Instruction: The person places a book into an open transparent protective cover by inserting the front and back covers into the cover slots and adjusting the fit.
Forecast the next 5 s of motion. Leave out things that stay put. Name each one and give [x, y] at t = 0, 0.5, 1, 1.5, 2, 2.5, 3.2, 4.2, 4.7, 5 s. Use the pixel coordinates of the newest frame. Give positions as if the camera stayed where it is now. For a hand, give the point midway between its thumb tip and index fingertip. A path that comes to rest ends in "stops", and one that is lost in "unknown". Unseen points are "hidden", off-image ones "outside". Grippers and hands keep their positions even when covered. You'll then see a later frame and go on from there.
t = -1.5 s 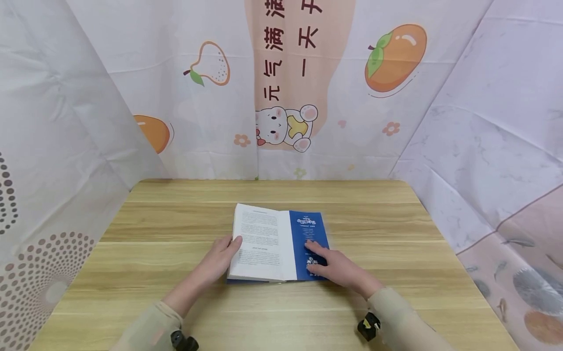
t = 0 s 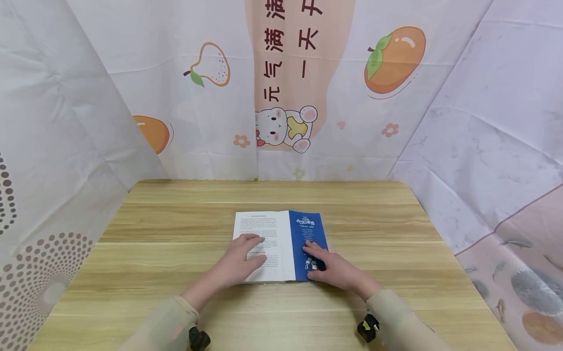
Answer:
left hand: [269, 249] [272, 266] [268, 272] [269, 271] [279, 267] [294, 263] [302, 261] [305, 255] stops

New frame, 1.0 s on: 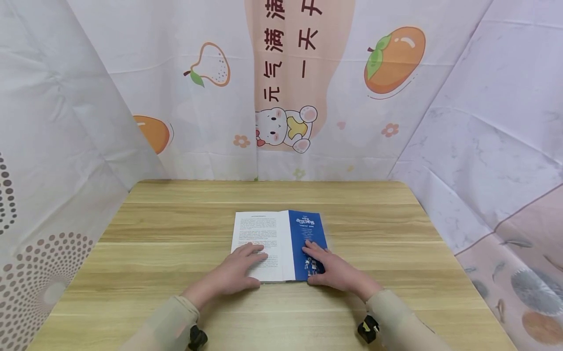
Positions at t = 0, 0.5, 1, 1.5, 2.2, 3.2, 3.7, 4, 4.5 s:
left hand: [268, 272] [269, 271] [279, 267] [294, 263] [302, 261] [305, 255] [307, 254] [307, 253] [309, 249]
right hand: [309, 265] [309, 267] [310, 264] [314, 256] [322, 236] [316, 230] [316, 228] [315, 227] [311, 236]

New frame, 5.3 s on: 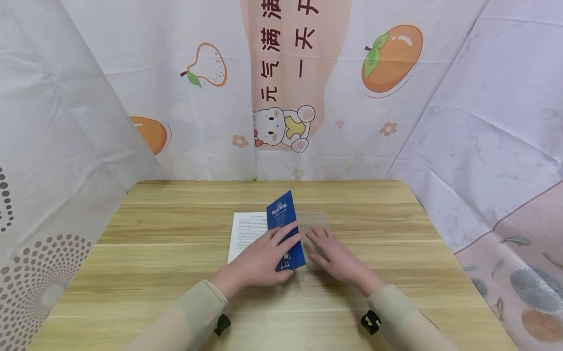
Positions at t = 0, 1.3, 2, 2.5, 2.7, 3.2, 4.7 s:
left hand: [305, 253] [302, 260] [302, 267] [300, 272] stops

